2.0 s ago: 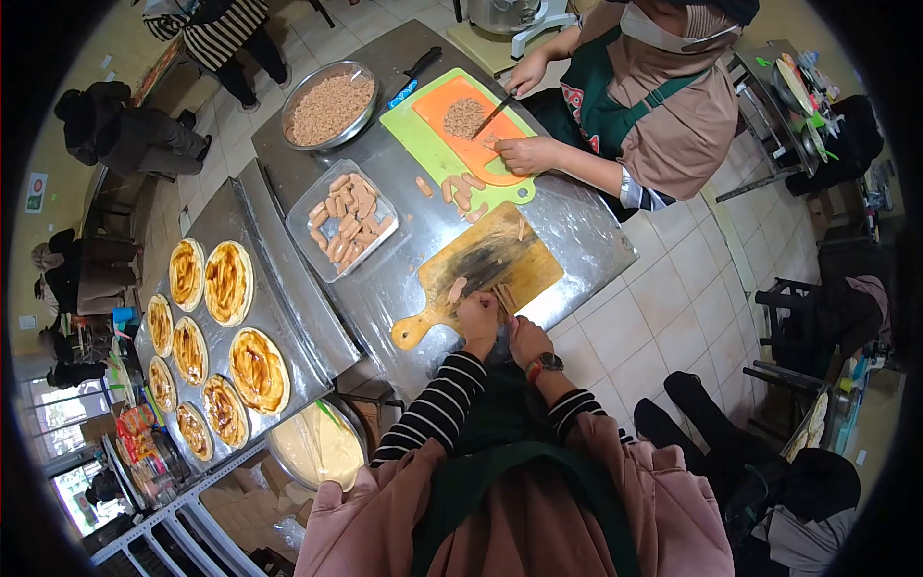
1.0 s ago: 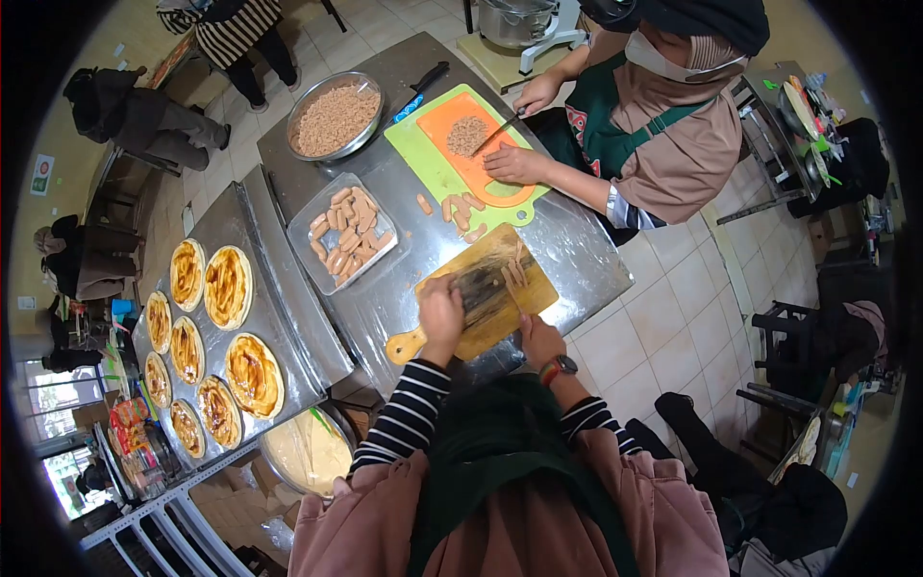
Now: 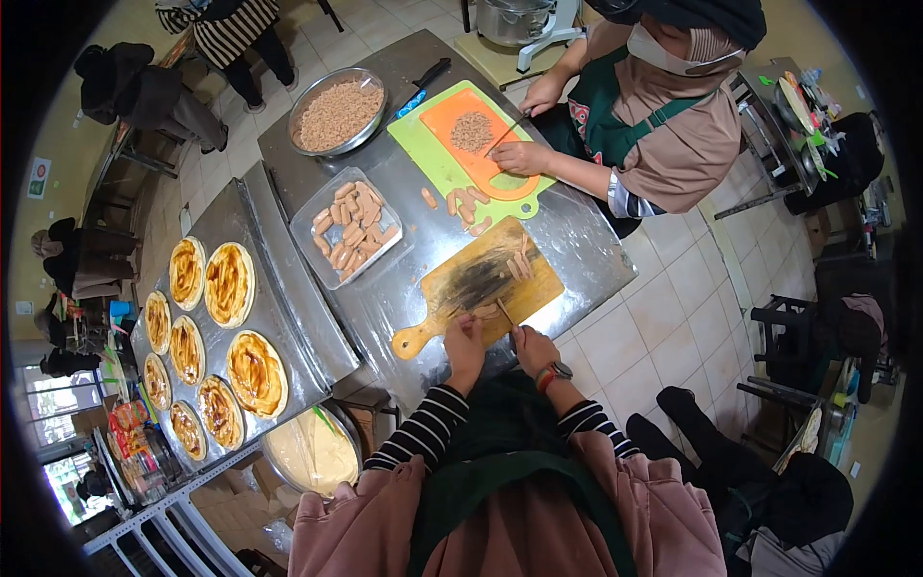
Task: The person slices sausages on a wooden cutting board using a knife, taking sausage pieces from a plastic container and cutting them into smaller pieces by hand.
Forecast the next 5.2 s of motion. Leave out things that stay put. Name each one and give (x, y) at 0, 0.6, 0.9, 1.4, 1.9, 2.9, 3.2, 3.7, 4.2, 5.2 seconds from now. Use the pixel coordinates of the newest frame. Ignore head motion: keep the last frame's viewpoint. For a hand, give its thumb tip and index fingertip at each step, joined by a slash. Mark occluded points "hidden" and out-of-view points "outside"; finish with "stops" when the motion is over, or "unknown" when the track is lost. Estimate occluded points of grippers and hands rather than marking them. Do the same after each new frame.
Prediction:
red-handled knife: (509, 317) (505, 322) (502, 325) (498, 324) (502, 327) (497, 321) (496, 323) (503, 334) (526, 288) (559, 324)
flat sausage piece: (485, 310) (489, 315) (490, 318) (490, 320) (493, 322) (494, 314) (494, 314) (496, 314) (507, 275) hidden
left hand: (479, 321)/(473, 316) (489, 315)/(482, 308) (488, 314)/(483, 313) (486, 313)/(483, 315) (487, 316)/(485, 317) (485, 316)/(484, 317) (484, 315)/(483, 317) (486, 314)/(484, 316) (498, 278)/(495, 278) (438, 194)/(427, 192)
right hand: (518, 326)/(523, 337) (514, 331)/(521, 340) (509, 337)/(517, 345) (507, 337)/(512, 344) (511, 344)/(521, 348) (504, 328)/(511, 339) (505, 333)/(513, 343) (515, 348)/(524, 355) (531, 297)/(545, 304) (567, 338)/(583, 339)

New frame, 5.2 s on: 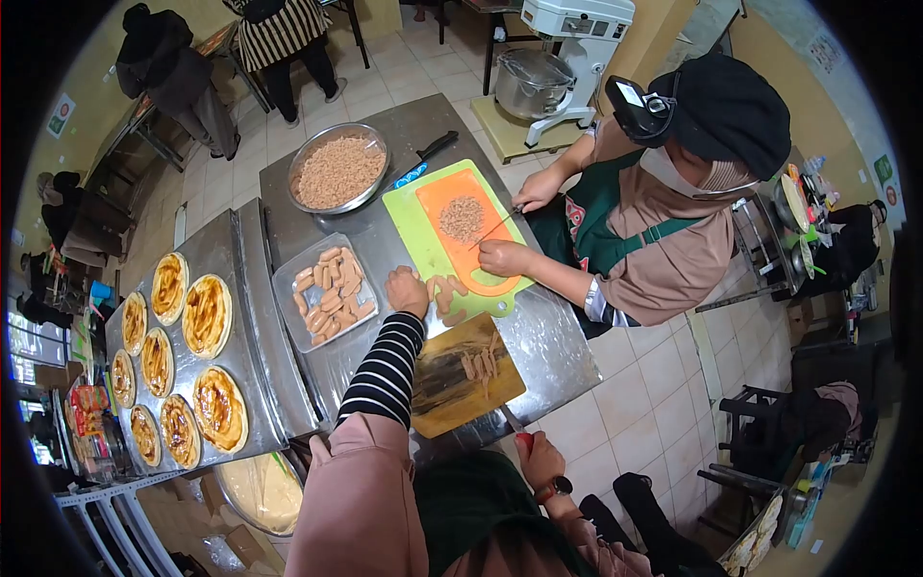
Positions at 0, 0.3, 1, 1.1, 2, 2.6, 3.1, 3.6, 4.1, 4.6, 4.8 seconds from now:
red-handled knife: (515, 424) (516, 415) (493, 404) (481, 411) (468, 416) (470, 418) (466, 415) (466, 413) (494, 391) (482, 416) (478, 418)
short sausage piece: hidden hidden (431, 343) (451, 393) (455, 403) (455, 403) (459, 402) (459, 401) (482, 370) hidden hidden
left hand: (419, 276)/(409, 272) (432, 285)/(420, 273) (443, 344)/(442, 352) (459, 391)/(454, 398) (459, 402)/(456, 397) (458, 400)/(453, 398) (456, 402)/(453, 399) (454, 400)/(452, 403) (472, 372)/(471, 373) (460, 404)/(462, 391) (448, 401)/(442, 390)
right hand: (520, 439)/(536, 441) (519, 430)/(536, 429) (498, 418)/(503, 421) (490, 423)/(488, 429) (473, 428)/(478, 431) (474, 429)/(482, 434) (471, 427)/(478, 433) (471, 426)/(477, 431) (499, 400)/(508, 406) (484, 420)/(490, 426) (480, 422)/(487, 430)

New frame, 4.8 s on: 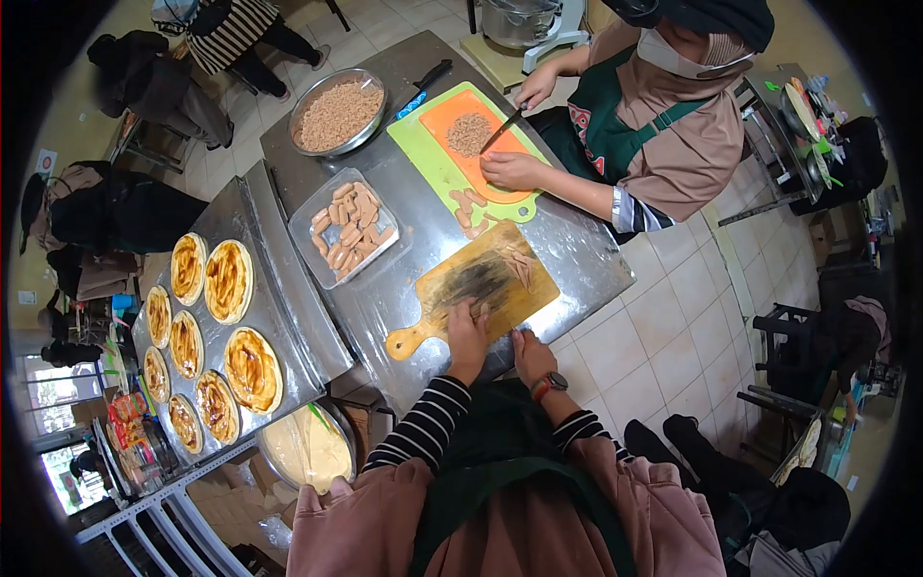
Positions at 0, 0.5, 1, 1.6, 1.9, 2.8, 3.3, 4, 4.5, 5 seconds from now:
red-handled knife: (515, 329) (506, 327) (506, 326) (503, 327) (503, 328) (541, 313) (538, 312) (505, 327) stops
pink sausage piece: hidden hidden hidden hidden hidden (465, 199) (453, 241) (483, 308) (497, 311) (498, 316)
left hand: (481, 313)/(474, 302) (494, 318)/(488, 312) (493, 315)/(488, 316) (492, 316)/(489, 316) (493, 315)/(490, 317) (470, 207)/(449, 196) (460, 242)/(455, 229) (493, 313)/(486, 307) (500, 316)/(496, 310) (497, 314)/(495, 310)
right hand: (517, 332)/(525, 342) (514, 338)/(522, 346) (514, 338)/(522, 345) (512, 340)/(517, 346) (511, 337)/(518, 344) (542, 320)/(549, 328) (541, 312)/(545, 320) (510, 335)/(512, 345) (519, 336)/(523, 347) (517, 336)/(526, 343)

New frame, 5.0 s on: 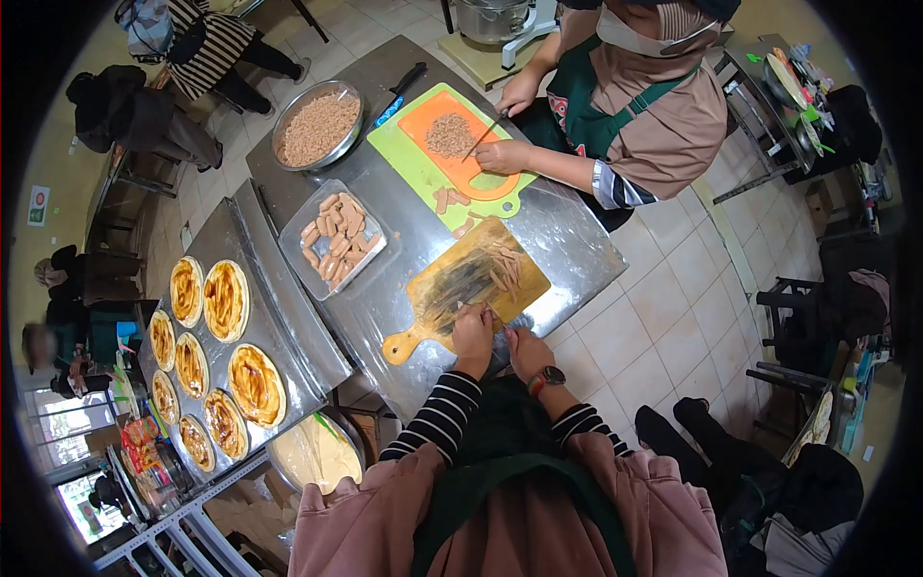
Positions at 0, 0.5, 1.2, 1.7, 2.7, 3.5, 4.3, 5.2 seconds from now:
pink sausage piece: (489, 313) (488, 312) (488, 313) (488, 313) (491, 307) (502, 291) hidden hidden
pink sausage piece: hidden (460, 306) (460, 306) (460, 306) (460, 306) (463, 308) (477, 321) (483, 320)
left hand: (488, 312)/(486, 307) (488, 311)/(485, 310) (485, 310)/(483, 309) (486, 310)/(483, 312) (482, 312)/(480, 314) (469, 319)/(458, 313) (476, 317)/(473, 322) (482, 316)/(479, 322)

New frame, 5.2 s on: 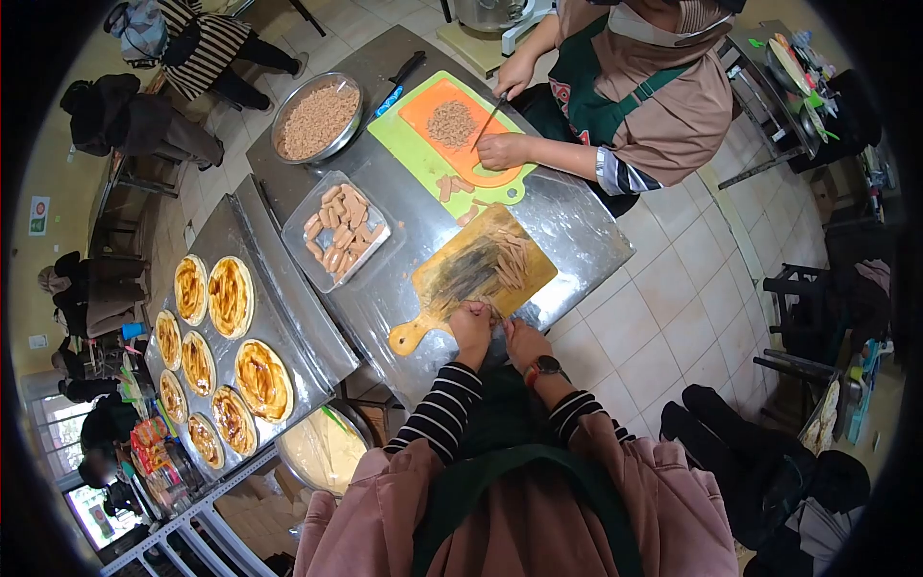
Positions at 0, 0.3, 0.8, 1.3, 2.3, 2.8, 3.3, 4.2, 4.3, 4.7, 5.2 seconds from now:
red-handled knife: (502, 316) (505, 317) (502, 321) (500, 320) (515, 314) (523, 312) (524, 281) (514, 298) (511, 294) (509, 292) (517, 299)
pink sausage piece: hidden hidden hidden hidden (456, 176) (451, 185) (472, 277) (489, 277) stops
left hand: (488, 305)/(486, 311) (486, 305)/(485, 310) (486, 306)/(485, 310) (484, 306)/(484, 310) (460, 186)/(454, 173) (456, 191)/(452, 188) (483, 284)/(478, 279) (496, 282)/(489, 284) stops

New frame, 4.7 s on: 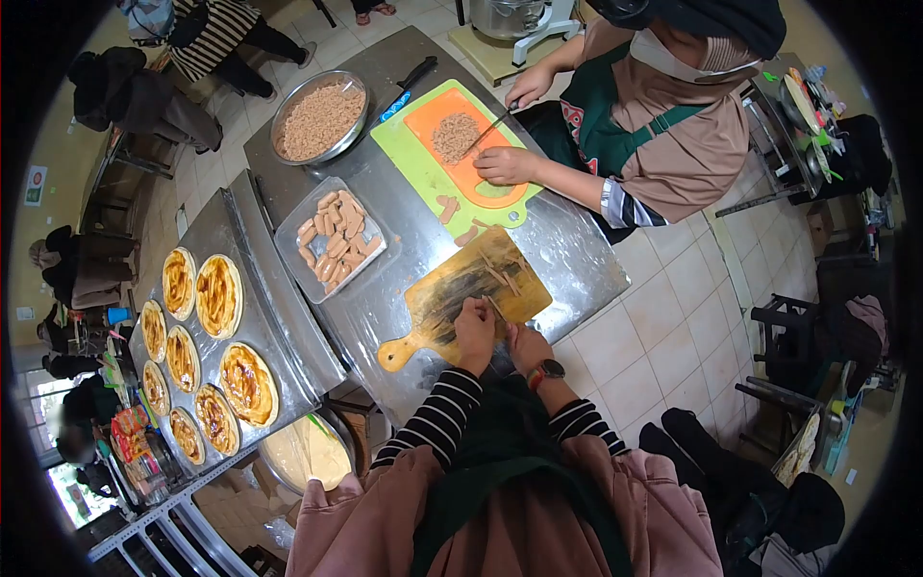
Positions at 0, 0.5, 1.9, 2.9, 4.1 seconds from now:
right hand: (510, 323)/(516, 330) (516, 331)/(525, 340) (505, 326)/(515, 334) (510, 321)/(518, 332) (517, 342)/(527, 352)

